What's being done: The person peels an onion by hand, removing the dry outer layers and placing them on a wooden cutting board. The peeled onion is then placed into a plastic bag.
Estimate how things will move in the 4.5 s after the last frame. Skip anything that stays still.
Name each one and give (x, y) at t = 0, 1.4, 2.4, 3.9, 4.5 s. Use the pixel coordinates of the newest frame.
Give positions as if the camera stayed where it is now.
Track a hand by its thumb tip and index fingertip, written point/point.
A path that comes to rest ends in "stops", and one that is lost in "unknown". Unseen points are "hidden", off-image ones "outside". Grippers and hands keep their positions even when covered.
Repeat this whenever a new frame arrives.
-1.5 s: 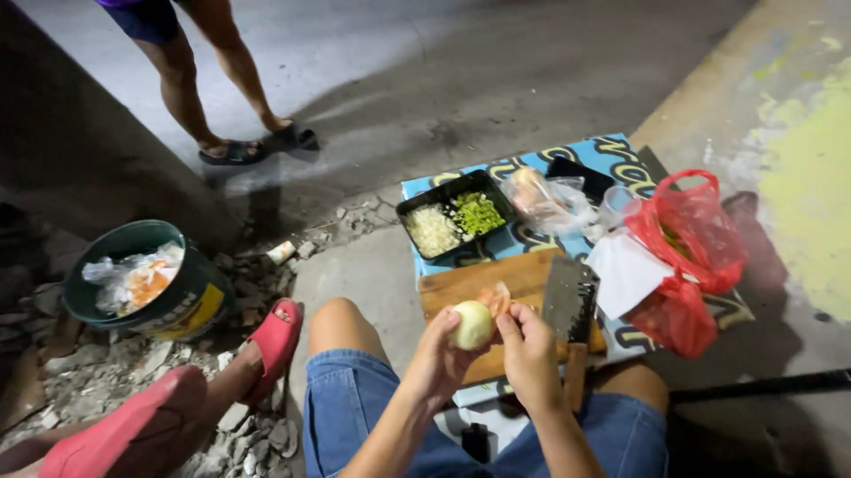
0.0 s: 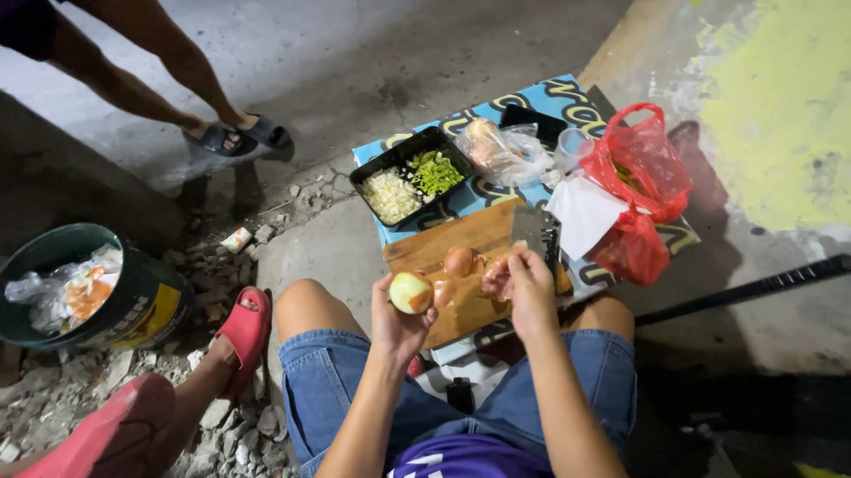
peeled onion: (410, 292) (423, 280) (493, 248) (524, 143) (521, 154)
clear plastic bag of onions: (503, 150) (503, 150) (503, 150) (510, 129) (509, 150)
left hand: (392, 272)/(420, 274) (413, 262)/(422, 268) (500, 257)/(500, 229) (520, 152)/(519, 131) (514, 191)/(512, 183)
right hand: (512, 254)/(505, 259) (493, 254)/(511, 246) (530, 298)/(555, 292) (530, 149)/(536, 155) (547, 213)/(549, 217)

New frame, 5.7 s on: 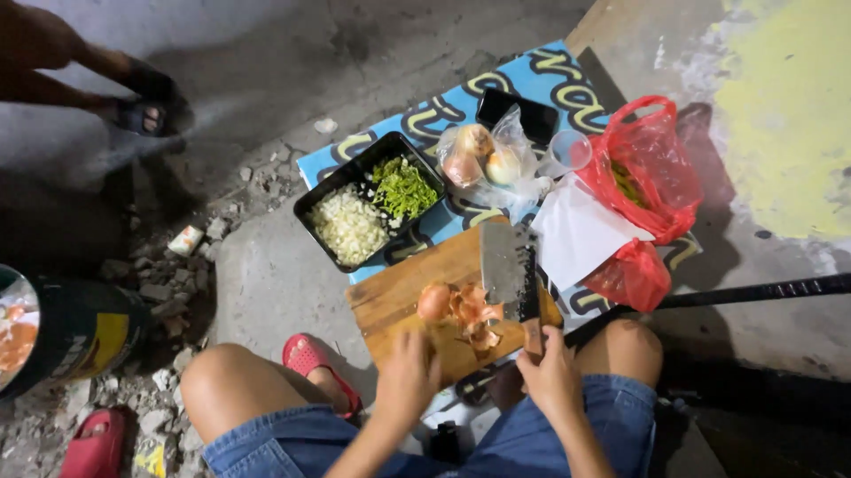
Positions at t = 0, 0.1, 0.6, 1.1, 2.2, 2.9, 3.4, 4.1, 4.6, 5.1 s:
dry onion skins: (460, 312) (464, 308) (477, 312) (484, 325) (478, 149) (500, 145) (515, 142) (504, 142) stops
cleaver with wooden handle: (511, 279) (502, 271) (500, 266) (503, 263) (507, 271) stops
clear plastic bag of onions: (488, 162) (488, 162) (488, 162) (488, 162) (490, 163) (486, 142) (488, 145) (497, 159) (490, 159) (490, 159)
left hand: (442, 359)/(429, 345) (444, 325)/(428, 301) (477, 341)/(461, 285) (501, 345)/(493, 334) (503, 160)/(492, 156) (502, 137)/(507, 138) (513, 144)/(500, 140) (505, 142)/(497, 159) (332, 379)/(295, 375) (299, 435)/(222, 430)
right hand: (523, 353)/(540, 333) (530, 346)/(541, 324) (546, 320)/(560, 301) (547, 324)/(560, 304) (524, 153)/(532, 154) (530, 143)/(525, 145) (535, 142)/(532, 144) (538, 176)/(546, 160) (463, 421)/(460, 417) (515, 475)/(504, 451)

